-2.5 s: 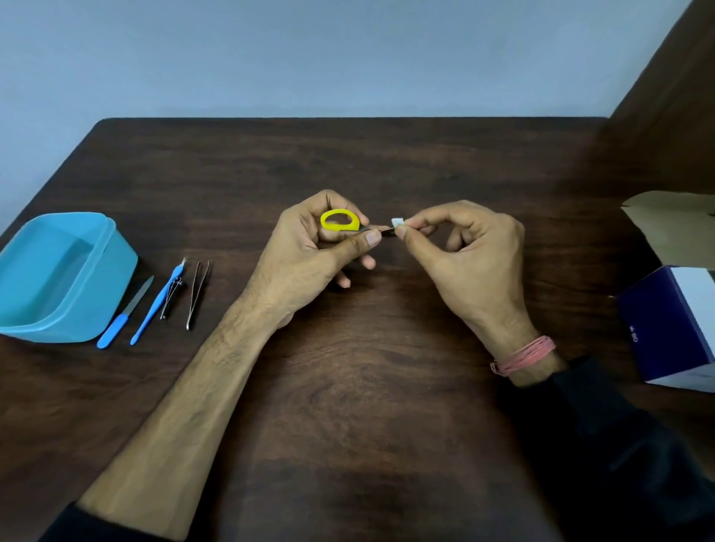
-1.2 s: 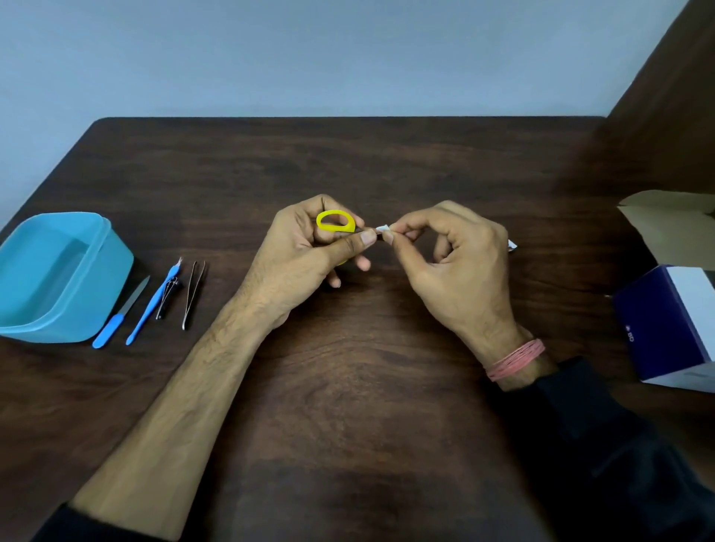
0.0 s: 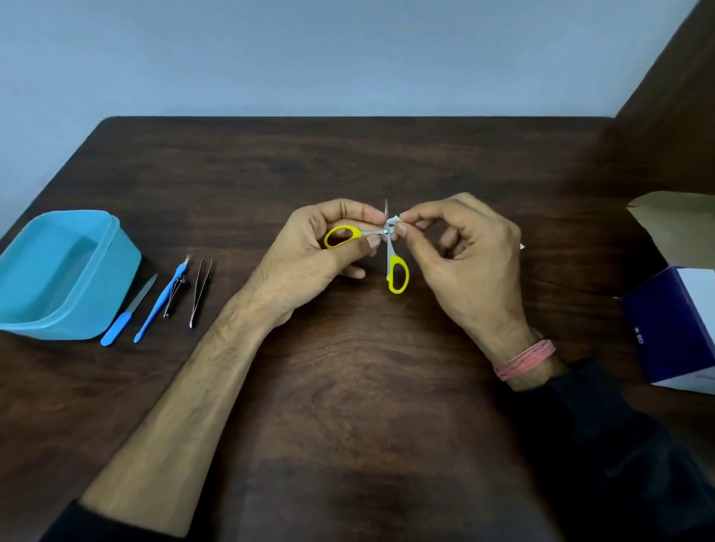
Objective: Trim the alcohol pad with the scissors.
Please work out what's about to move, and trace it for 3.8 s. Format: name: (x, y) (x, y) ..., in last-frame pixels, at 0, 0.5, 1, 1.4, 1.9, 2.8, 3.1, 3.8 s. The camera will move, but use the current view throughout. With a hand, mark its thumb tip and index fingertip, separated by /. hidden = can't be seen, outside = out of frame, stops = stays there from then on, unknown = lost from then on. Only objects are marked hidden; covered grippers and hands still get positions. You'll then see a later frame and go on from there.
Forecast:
small yellow-handled scissors: (383, 236) (385, 246) (382, 246) (381, 245) (385, 260) (373, 255) (371, 260) (376, 260)
small white alcohol pad: (392, 222) (387, 227) (383, 241) (385, 235) (385, 251) (394, 250) (388, 252) (392, 245)
left hand: (373, 240)/(377, 224) (379, 251)/(386, 231) (376, 252)/(382, 232) (374, 249)/(382, 219) (380, 255)/(382, 243) (366, 256)/(371, 244) (371, 251)/(373, 251) (367, 253)/(370, 252)
right hand: (408, 228)/(411, 223) (401, 231)/(401, 226) (400, 241)/(397, 238) (409, 237)/(401, 231) (403, 254)/(401, 253) (409, 253)/(408, 251) (403, 253)/(403, 250) (408, 248)/(409, 246)

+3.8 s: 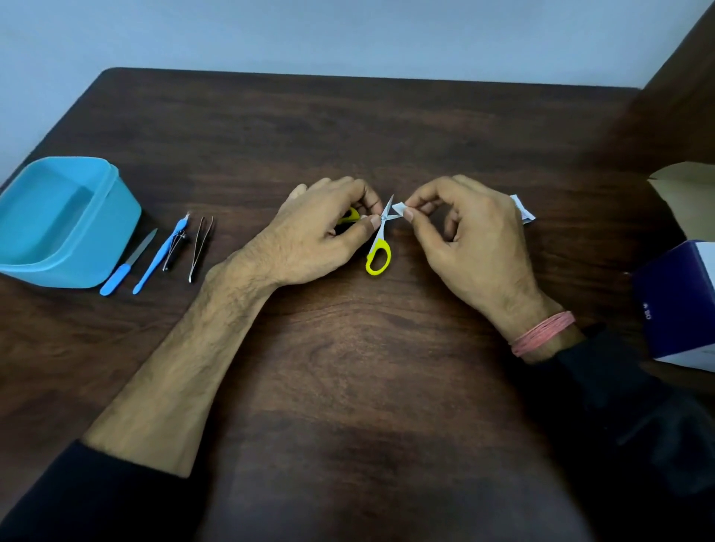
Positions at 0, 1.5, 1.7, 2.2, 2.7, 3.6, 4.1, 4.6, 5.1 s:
small white alcohol pad: (399, 208) (384, 234) (387, 240) (385, 240) (387, 235) (388, 247) (390, 260) (388, 258) (391, 238)
left hand: (373, 215)/(375, 215) (377, 224)/(373, 226) (377, 225)/(370, 228) (380, 232)/(372, 233) (383, 233)/(370, 231) (381, 230)/(369, 231) (379, 235)/(368, 234) stops
right hand: (415, 212)/(417, 209) (402, 225)/(389, 224) (400, 226)/(391, 225) (395, 236)/(402, 234) (397, 236)/(401, 237) (406, 237)/(392, 236) (399, 240)/(387, 248) (405, 237)/(391, 240) (408, 233)/(402, 231)

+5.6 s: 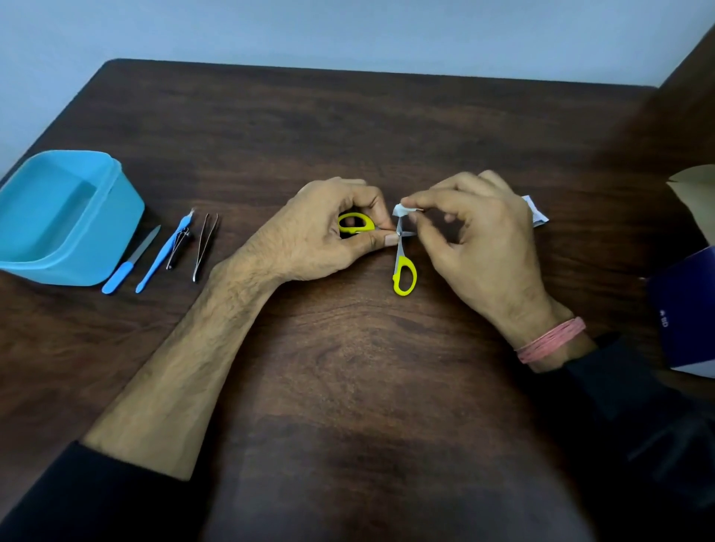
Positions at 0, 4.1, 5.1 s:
small yellow-handled scissors: (399, 235) (394, 230) (395, 214)
small white alcohol pad: (403, 210) (401, 257) (421, 261)
left hand: (394, 240)/(382, 237) (385, 232)/(373, 232) (385, 217)/(375, 223)
right hand: (424, 215)/(415, 203) (421, 251)/(411, 246) (402, 267)/(415, 262)

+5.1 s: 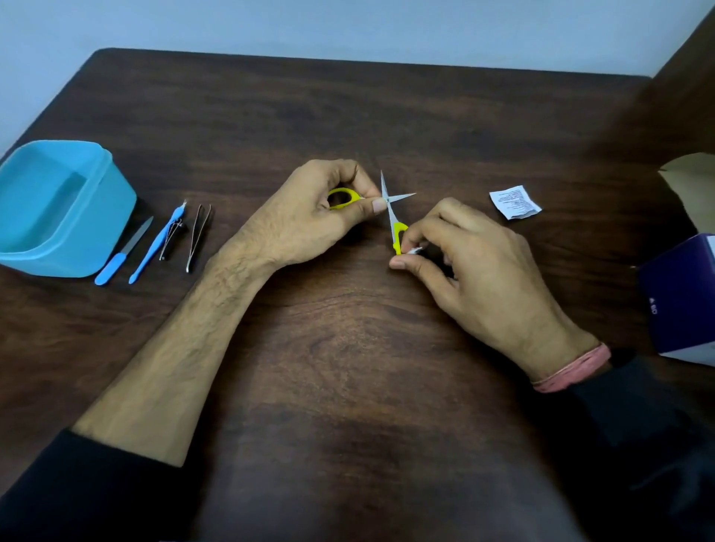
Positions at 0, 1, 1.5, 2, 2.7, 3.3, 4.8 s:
small yellow-handled scissors: (389, 204) (394, 179) (398, 176) (398, 178) (387, 168) (397, 166) (384, 142)
small white alcohol pad: (414, 250) (426, 219) (438, 215) (442, 204) (426, 201) (430, 195) (431, 179)
left hand: (379, 207)/(369, 213) (401, 182)/(385, 201) (404, 181)/(391, 199) (408, 182)/(391, 199) (396, 169)/(384, 193) (404, 168)/(383, 194) (384, 141)/(390, 158)
right hand: (395, 257)/(409, 252) (431, 219)/(438, 218) (433, 216)/(451, 218) (438, 218)/(437, 205) (425, 201)/(427, 207) (435, 197)/(437, 198) (437, 189)/(416, 178)

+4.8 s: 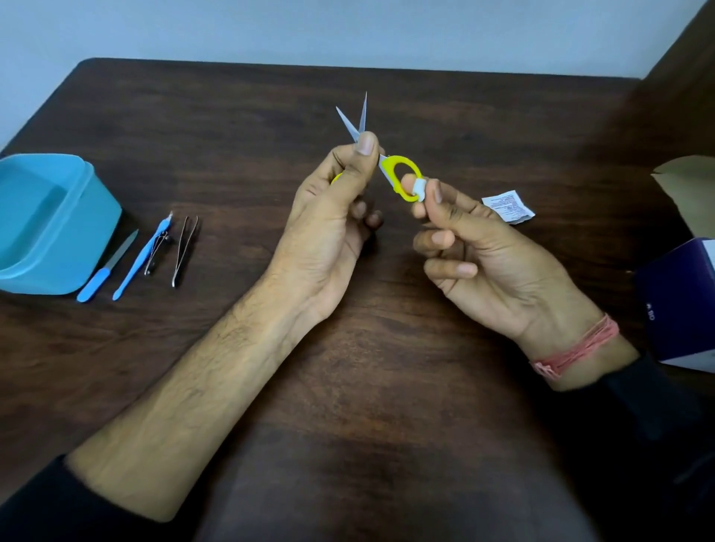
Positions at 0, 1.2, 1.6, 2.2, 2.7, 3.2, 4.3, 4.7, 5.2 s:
small yellow-handled scissors: (372, 151) (365, 156) (369, 154) (394, 162) (412, 193) (417, 205) (414, 228) (408, 213) (403, 198)
small white alcohol pad: (420, 189) (408, 199) (406, 201) (426, 189) (442, 178) (439, 176) (413, 217) (413, 208) (418, 205)
left hand: (372, 150)/(378, 168) (372, 151)/(370, 181) (377, 152)/(374, 183) (394, 164)/(386, 199) (405, 189)/(413, 201) (414, 208)/(407, 227) (411, 237)/(412, 261) (402, 219)/(410, 242) (396, 203)/(408, 227)
right hand: (426, 199)/(405, 188) (415, 196)/(403, 204) (423, 201)/(418, 197) (411, 202)/(413, 202) (460, 174)/(468, 163) (455, 181)/(455, 164) (436, 210)/(421, 202) (443, 211)/(423, 206) (440, 216)/(429, 211)

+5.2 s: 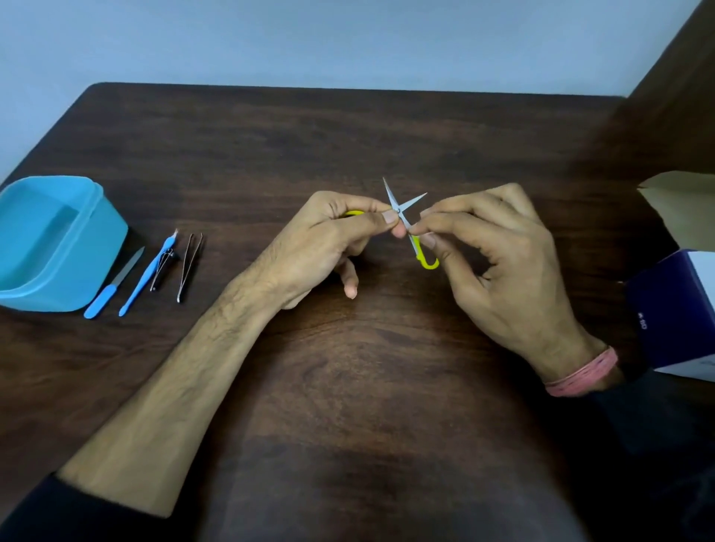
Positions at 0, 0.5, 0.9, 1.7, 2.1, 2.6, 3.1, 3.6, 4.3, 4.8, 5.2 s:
small yellow-handled scissors: (400, 215) (409, 228) (411, 229) (414, 227) (436, 214) (420, 223) (422, 223) (406, 220) (409, 223) (420, 223) (407, 225)
small white alcohol pad: (415, 221) (421, 218) (423, 218) (423, 216) (453, 195) (414, 219) (416, 219) (399, 219) (404, 221) (415, 220) (404, 212)
left hand: (394, 219)/(405, 242) (403, 232)/(413, 255) (404, 234)/(412, 256) (408, 232)/(416, 253) (389, 215)/(411, 227) (386, 207)/(406, 224) (384, 205)/(404, 225) (380, 200)/(403, 229) (380, 200)/(401, 228) (378, 198)/(401, 221) (387, 202)/(407, 231)
right hand: (436, 231)/(425, 226) (436, 215)/(437, 212) (436, 219)/(438, 218) (430, 221)/(434, 217) (466, 195)/(470, 196) (439, 222)/(433, 214) (439, 222)/(432, 216) (424, 221)/(419, 216) (434, 218)/(424, 212) (436, 227)/(430, 219) (427, 215)/(424, 212)

